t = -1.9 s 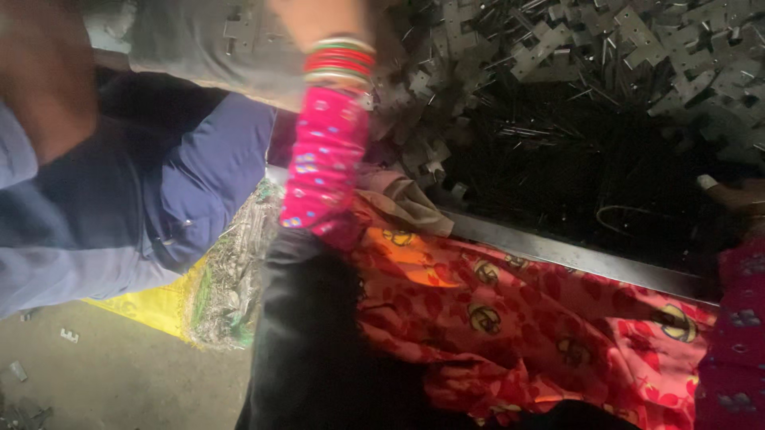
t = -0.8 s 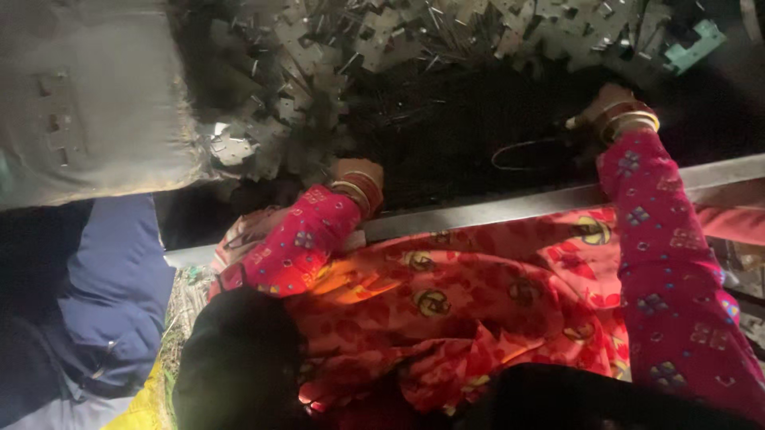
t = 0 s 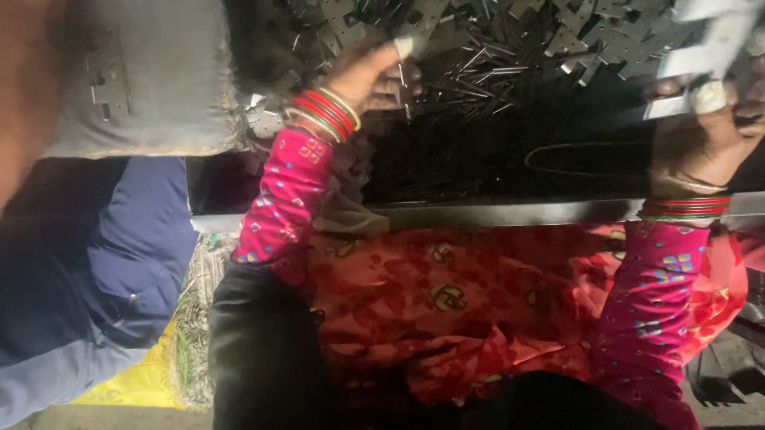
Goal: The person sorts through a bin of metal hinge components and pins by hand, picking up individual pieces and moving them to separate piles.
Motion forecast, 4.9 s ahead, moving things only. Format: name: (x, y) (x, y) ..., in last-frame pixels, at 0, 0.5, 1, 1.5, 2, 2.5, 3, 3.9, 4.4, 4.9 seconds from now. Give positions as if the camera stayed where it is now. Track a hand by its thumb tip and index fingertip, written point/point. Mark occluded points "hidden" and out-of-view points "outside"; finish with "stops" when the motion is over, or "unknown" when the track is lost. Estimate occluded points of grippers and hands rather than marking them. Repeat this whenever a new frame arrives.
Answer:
notched metal hinge leaf: (418, 21) (416, 42) (413, 56) (420, 60) (448, 69) (461, 73) hidden hidden hidden hidden
notched metal hinge leaf: (703, 54) (557, 70) (460, 83) (465, 88) (522, 93) (468, 70) hidden hidden hidden hidden
notched metal hinge leaf: hidden hidden hidden hidden hidden hidden hidden hidden (385, 32) (459, 36)
hinge leaf with pin: hidden hidden hidden hidden hidden hidden hidden (613, 57) (542, 84) (594, 95)
left hand: (408, 51)/(402, 52) (408, 42)/(400, 21) (409, 56)/(403, 32) (416, 70)/(413, 45) (451, 78)/(440, 53) (441, 104)/(445, 65) (252, 51)/(251, 58) (339, 87)/(343, 90) (396, 35)/(377, 27) (426, 63)/(439, 35)
right hand: (700, 102)/(710, 75) (574, 41)/(571, 24) (467, 97)/(473, 84) (467, 105)/(474, 90) (533, 66)/(525, 74) (533, 54)/(553, 46) (538, 67)/(562, 51) (627, 104)/(640, 71) (517, 99)/(537, 87) (613, 71)/(603, 74)

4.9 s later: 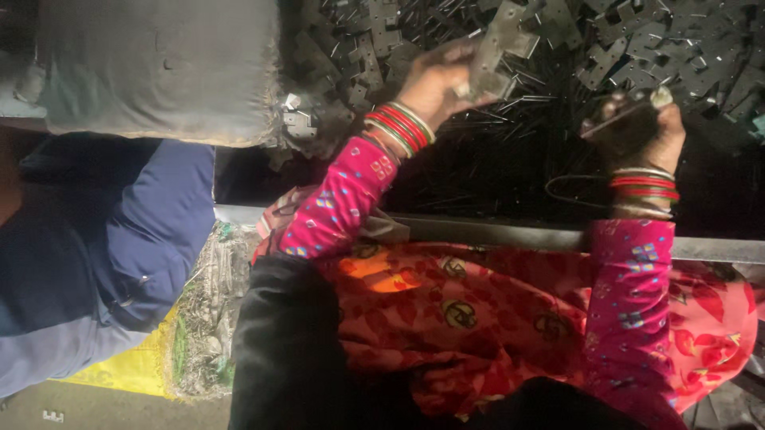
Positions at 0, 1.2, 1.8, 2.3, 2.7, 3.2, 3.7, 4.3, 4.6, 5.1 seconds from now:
U-shaped wire hook: (577, 190) hidden hidden (469, 65) (606, 80) (596, 62) (586, 44) (635, 67) (656, 78) (755, 115)
left hand: (467, 74)/(481, 48) (195, 37)/(195, 41) (455, 149)/(462, 172) (436, 132)/(447, 103) (554, 121)/(554, 89) (681, 54)/(696, 18) (493, 71)/(533, 40) (698, 66)/(675, 74) (569, 99)/(599, 75) (673, 120)/(722, 94)
right hand: (647, 100)/(635, 102) (575, 184)/(588, 163) (451, 181)/(453, 170) (562, 182)/(574, 155) (715, 165)/(728, 175) (696, 174)/(714, 184) (696, 170)/(718, 173) (704, 166)/(726, 170) (714, 159)/(734, 167) (717, 160)/(742, 164)

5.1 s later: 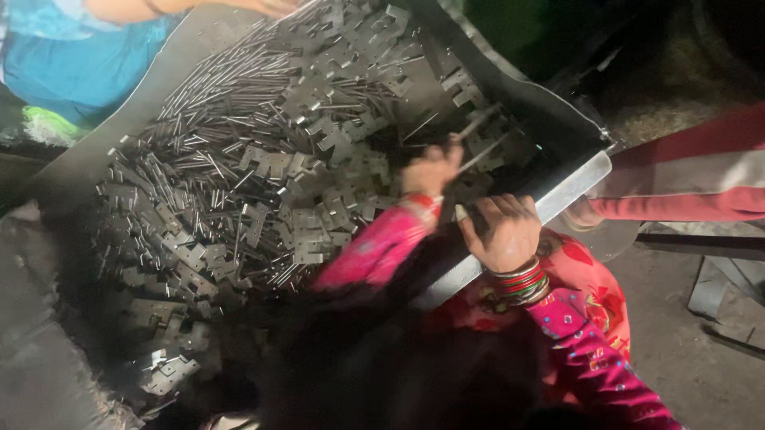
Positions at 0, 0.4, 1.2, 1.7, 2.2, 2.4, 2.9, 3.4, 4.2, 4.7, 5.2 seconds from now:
U-shaped wire hook: (473, 140) (399, 235) (442, 193) (282, 235) (277, 268) (298, 277) (282, 278) (296, 257) hidden hidden hidden
left hand: (437, 165)/(447, 134) (368, 252)/(383, 227) (398, 260)/(407, 248) (179, 358)/(165, 339) (91, 421)/(69, 414) outside outside (90, 429)/(76, 422) (132, 390)/(110, 383) (283, 302)/(278, 297) (238, 294)/(230, 277)
right hand: (464, 213)/(479, 204) (471, 207)/(485, 204) (438, 253)/(433, 241) (292, 264)/(287, 233) (306, 277)/(273, 266) (318, 289)/(284, 275) (312, 313)/(271, 290) (318, 298)/(298, 259) (329, 293)/(329, 273) (369, 278)/(360, 250) (367, 235)/(367, 216)

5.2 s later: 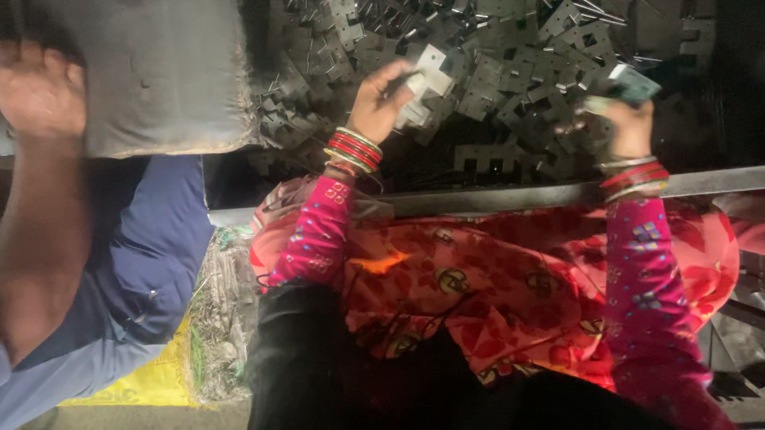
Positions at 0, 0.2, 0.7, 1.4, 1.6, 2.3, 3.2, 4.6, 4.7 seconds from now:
notched metal hinge leaf: (422, 86) (428, 93) (451, 107) (157, 40) (153, 49) (153, 49) hidden hidden hidden
hinge leaf with pin: (626, 88) (551, 106) (534, 126) hidden hidden hidden hidden hidden hidden
notched metal hinge leaf: hidden hidden hidden hidden hidden (416, 71) (464, 108) (159, 64) (159, 64)
left hand: (416, 96)/(418, 75) (412, 95)/(413, 74) (457, 118)/(446, 98) (168, 44)/(152, 48) (307, 50)/(296, 53) (413, 75)/(410, 71) (474, 120)/(459, 101) (412, 79)/(413, 68) (412, 67)/(413, 55)
right hand: (564, 118)/(568, 104) (544, 119)/(558, 108) (548, 106)/(538, 107) (509, 137)/(536, 115) (508, 129)/(534, 110) (451, 138)/(455, 120) (497, 92)/(481, 100) (461, 135)/(466, 128) (438, 156)/(441, 142)

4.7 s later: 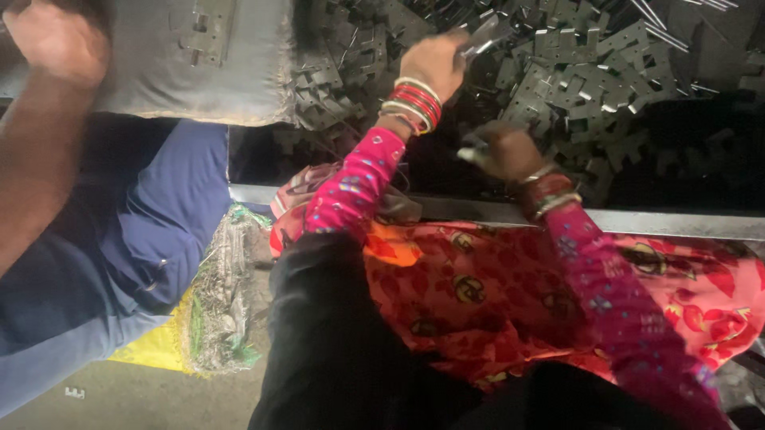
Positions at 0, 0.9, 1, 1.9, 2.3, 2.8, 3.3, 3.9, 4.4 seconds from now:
notched metal hinge leaf: (480, 42) (468, 36) (477, 40) (258, 32) (173, 29) stops
hinge leaf with pin: hidden (521, 106) (594, 101) hidden hidden hidden hidden hidden hidden
notched metal hinge leaf: hidden hidden hidden hidden hidden (461, 99) (479, 55) (365, 5) hidden
hinge leaf with pin: hidden hidden hidden hidden hidden (654, 95) (675, 102) hidden hidden
left hand: (458, 61)/(460, 49) (454, 23)/(462, 5) (472, 27)/(481, 10) (208, 38)/(197, 37) (392, 58)/(386, 48) (467, 105)/(467, 92) (474, 64)/(473, 39) (369, 27)/(360, 26) outside
right hand: (472, 156)/(476, 142) (506, 121)/(509, 110) (575, 100)/(575, 95) (510, 134)/(522, 96) (577, 91)/(575, 83) (626, 96)/(638, 88) (660, 94)/(658, 90) (529, 143)/(551, 128) (541, 178)/(566, 155)

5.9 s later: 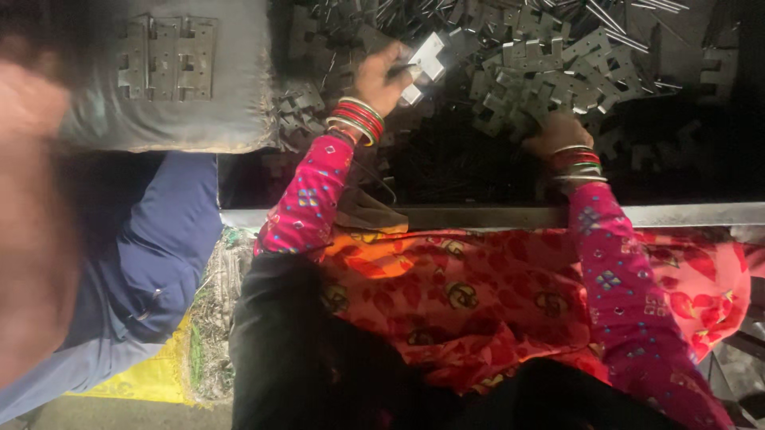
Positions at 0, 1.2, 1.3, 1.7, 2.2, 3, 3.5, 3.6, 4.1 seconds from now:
notched metal hinge leaf: (423, 67) (442, 56) (393, 39) hidden hidden (123, 68) (123, 68) hidden hidden
hinge leaf with pin: hidden hidden hidden hidden hidden hidden (599, 133) (576, 142) (549, 140)
left hand: (413, 73)/(409, 60) (432, 88)/(435, 56) (384, 65)/(385, 51) (145, 77)/(150, 82) (324, 19)/(321, 20) (387, 112)/(381, 91) (394, 100)/(391, 78) (407, 90)/(397, 79) (413, 95)/(398, 78)
right hand: (529, 145)/(550, 133) (482, 97)/(540, 76) (484, 102)/(543, 73) (486, 117)/(534, 85) (535, 103)/(540, 88) (468, 172)/(476, 163) (618, 133)/(609, 115) (618, 120)/(589, 116) (521, 153)/(527, 153)

